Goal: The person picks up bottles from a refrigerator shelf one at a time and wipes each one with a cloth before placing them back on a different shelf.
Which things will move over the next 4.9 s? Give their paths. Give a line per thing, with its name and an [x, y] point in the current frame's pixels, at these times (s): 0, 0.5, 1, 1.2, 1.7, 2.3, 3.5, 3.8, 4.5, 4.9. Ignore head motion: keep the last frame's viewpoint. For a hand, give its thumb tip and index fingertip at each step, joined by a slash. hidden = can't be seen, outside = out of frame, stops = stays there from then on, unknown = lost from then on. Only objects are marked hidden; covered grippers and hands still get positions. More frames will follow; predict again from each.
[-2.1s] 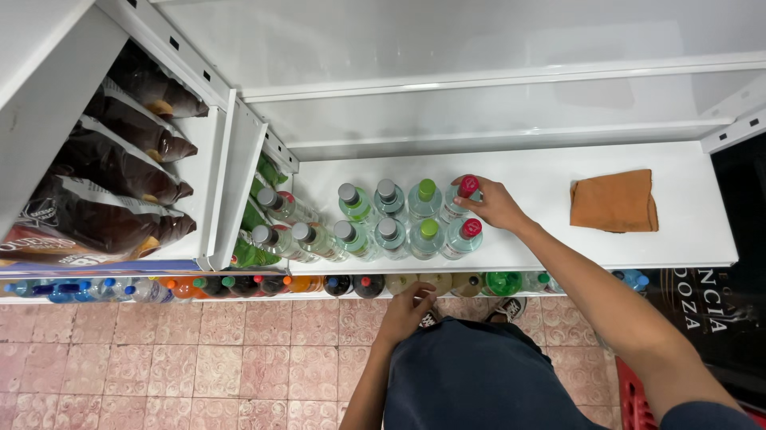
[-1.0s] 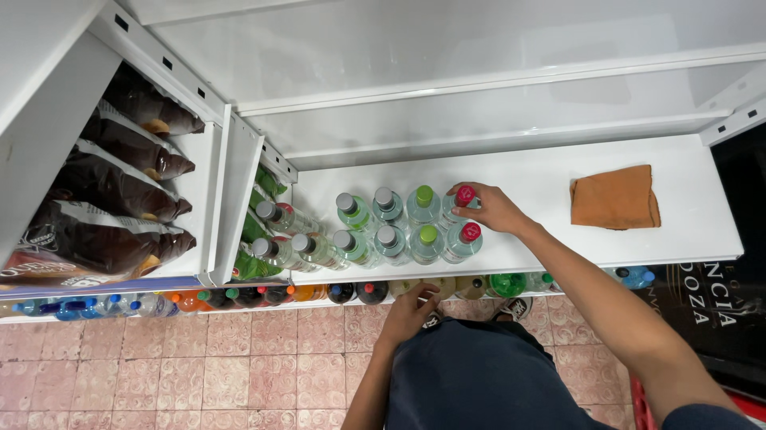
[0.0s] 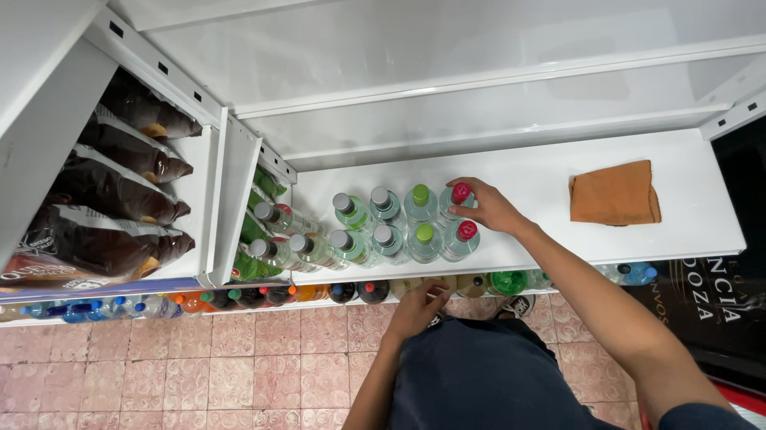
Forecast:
left hand: [449, 301]/[450, 293] [498, 301]/[501, 294] [571, 307]/[574, 311] [598, 309]/[600, 315] [716, 322]/[712, 329] outside outside outside outside outside
right hand: [450, 215]/[453, 191] [546, 261]/[531, 254] [594, 310]/[570, 306] [626, 322]/[602, 326] outside/[744, 360] outside outside outside outside outside

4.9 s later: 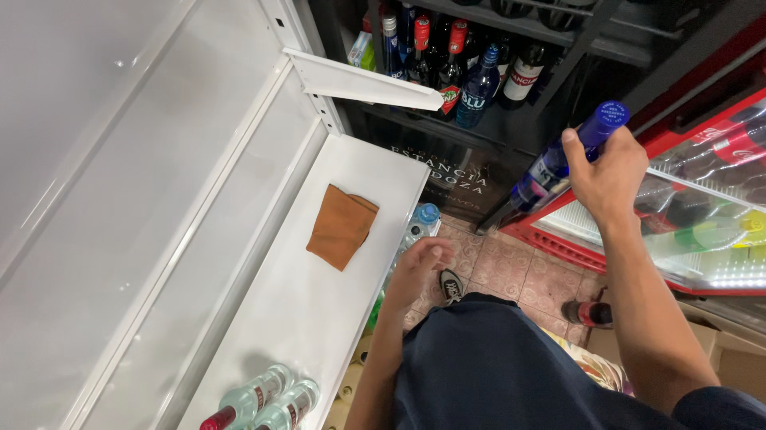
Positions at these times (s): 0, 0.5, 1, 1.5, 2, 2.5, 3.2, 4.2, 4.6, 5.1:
orange cloth: [342, 226] [342, 226] [342, 226] [350, 234] [356, 244] [382, 223] [398, 205] [446, 213] [472, 231] [484, 240]
blue SKYY vodka bottle: [558, 165] [440, 258] [351, 320] [329, 356] [339, 315] [387, 247] [370, 200] [385, 188] [415, 235] [414, 250]
left hand: [441, 255]/[453, 253] [427, 310]/[431, 270] [384, 378]/[367, 348] [359, 411]/[347, 373] [368, 365]/[356, 333] [425, 289]/[394, 258] [455, 240]/[396, 231] [397, 270]/[360, 197] [361, 177]/[369, 197] [349, 207]/[365, 216]
right hand: [572, 140]/[587, 152] [435, 204]/[440, 218] [347, 257]/[353, 256] [340, 277]/[340, 243] [363, 244]/[351, 242] [387, 231]/[374, 220] [397, 248]/[375, 210] [430, 262]/[409, 233] [472, 282]/[437, 265] [527, 293]/[484, 300]

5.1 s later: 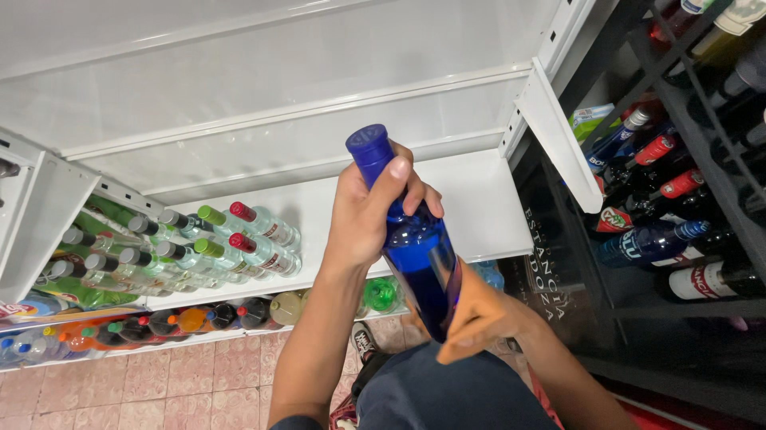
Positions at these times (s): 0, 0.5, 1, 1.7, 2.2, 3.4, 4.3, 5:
orange cloth: [475, 311] [438, 273] [471, 264] [489, 271] [522, 241] [441, 188] [423, 213] [423, 213]
blue SKYY vodka bottle: [419, 248] [413, 224] [412, 227] [445, 296] [475, 243] [439, 249] [432, 252] [338, 268]
left hand: [406, 169]/[411, 188] [409, 174]/[414, 187] [411, 190]/[407, 204] [459, 224]/[473, 235] [437, 355]/[427, 264] [435, 345]/[421, 274] [436, 346]/[425, 278] [376, 314]/[362, 280]
right hand: [451, 369]/[424, 338] [422, 297]/[458, 231] [462, 267]/[456, 254] [468, 306]/[440, 253] [484, 273]/[474, 244] [457, 220]/[455, 227] [455, 239]/[437, 217] [339, 275]/[333, 258]

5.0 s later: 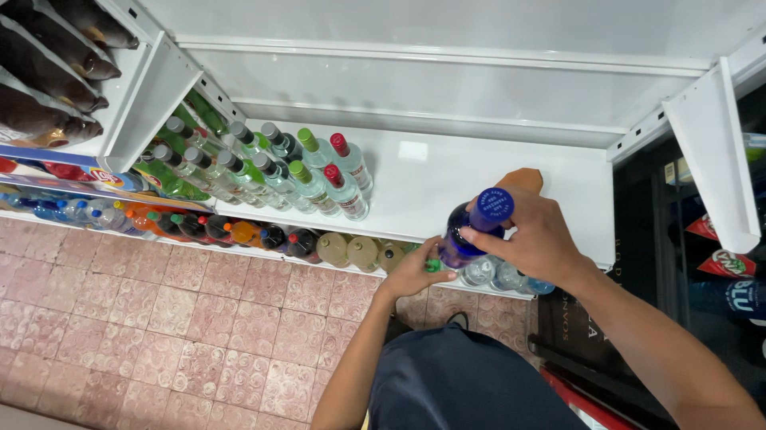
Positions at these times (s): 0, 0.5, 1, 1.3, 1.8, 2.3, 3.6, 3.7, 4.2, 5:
blue SKYY vodka bottle: [470, 229] [399, 202] [383, 193] stops
left hand: [462, 282]/[448, 245] [380, 271]/[381, 265] [359, 257]/[365, 251] [358, 249]/[363, 247] [355, 246]/[360, 245] [356, 245]/[361, 244] [363, 244]/[369, 243] stops
right hand: [468, 237]/[468, 217] [386, 205]/[390, 190] [364, 195]/[374, 185] [359, 192]/[371, 186] [353, 190]/[371, 192] [353, 191]/[372, 192] [362, 196]/[377, 183] stops

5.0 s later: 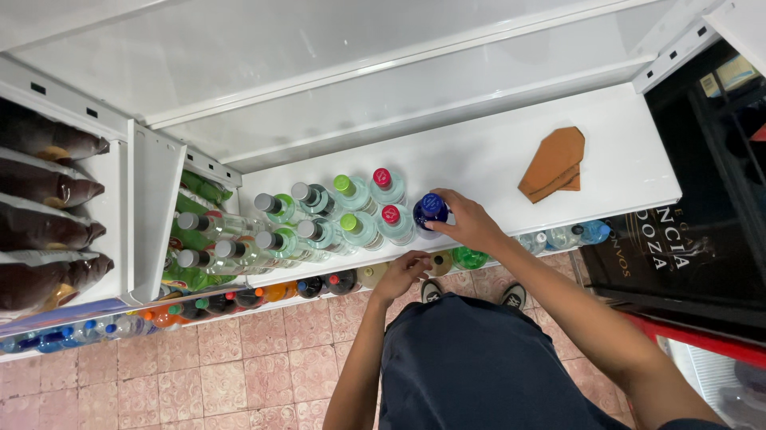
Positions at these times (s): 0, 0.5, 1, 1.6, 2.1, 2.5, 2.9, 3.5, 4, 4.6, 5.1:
left hand: [432, 264]/[433, 261] [484, 271]/[485, 272] [560, 290]/[564, 295] [632, 271]/[631, 278] [719, 260]/[713, 265] [667, 255]/[670, 258] [659, 253]/[665, 257] [657, 257]/[661, 264] [646, 258]/[650, 265] [658, 263]/[661, 273] [638, 262]/[640, 272]
right hand: [429, 229]/[434, 200] [496, 283]/[496, 276] [547, 316]/[541, 319] [661, 306]/[648, 303] outside outside outside outside outside outside outside

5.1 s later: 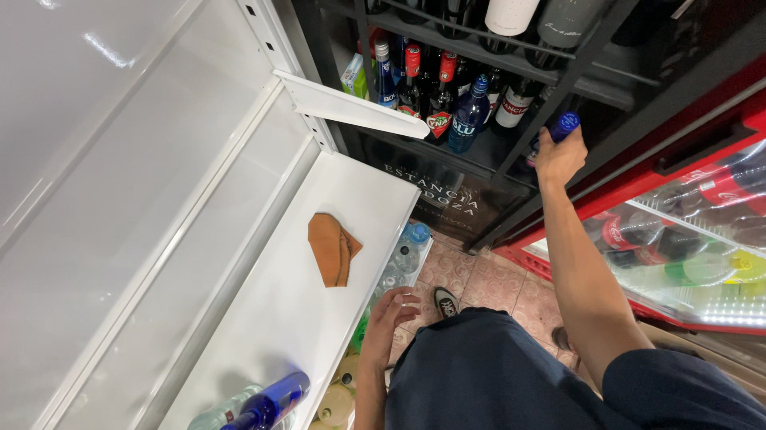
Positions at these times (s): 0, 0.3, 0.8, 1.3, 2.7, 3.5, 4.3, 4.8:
orange cloth: [332, 248] [332, 248] [332, 248] [332, 248] [301, 238] [349, 243] [379, 285] [380, 299]
blue SKYY vodka bottle: [545, 142] [547, 150] [528, 196] [404, 290] [282, 405] [364, 275] [336, 256] [316, 281]
left hand: [402, 300]/[415, 297] [395, 307]/[409, 305] [398, 306]/[409, 301] [380, 320]/[393, 285] outside/[311, 390] [416, 301]/[372, 278] [438, 302]/[359, 277] [344, 395]/[334, 289]
right hand: [547, 132]/[564, 134] [551, 140]/[567, 149] [532, 180]/[551, 195] [402, 243]/[415, 252] [316, 234]/[304, 245] [345, 271]/[324, 245] [394, 312]/[348, 249] [409, 357]/[346, 254]

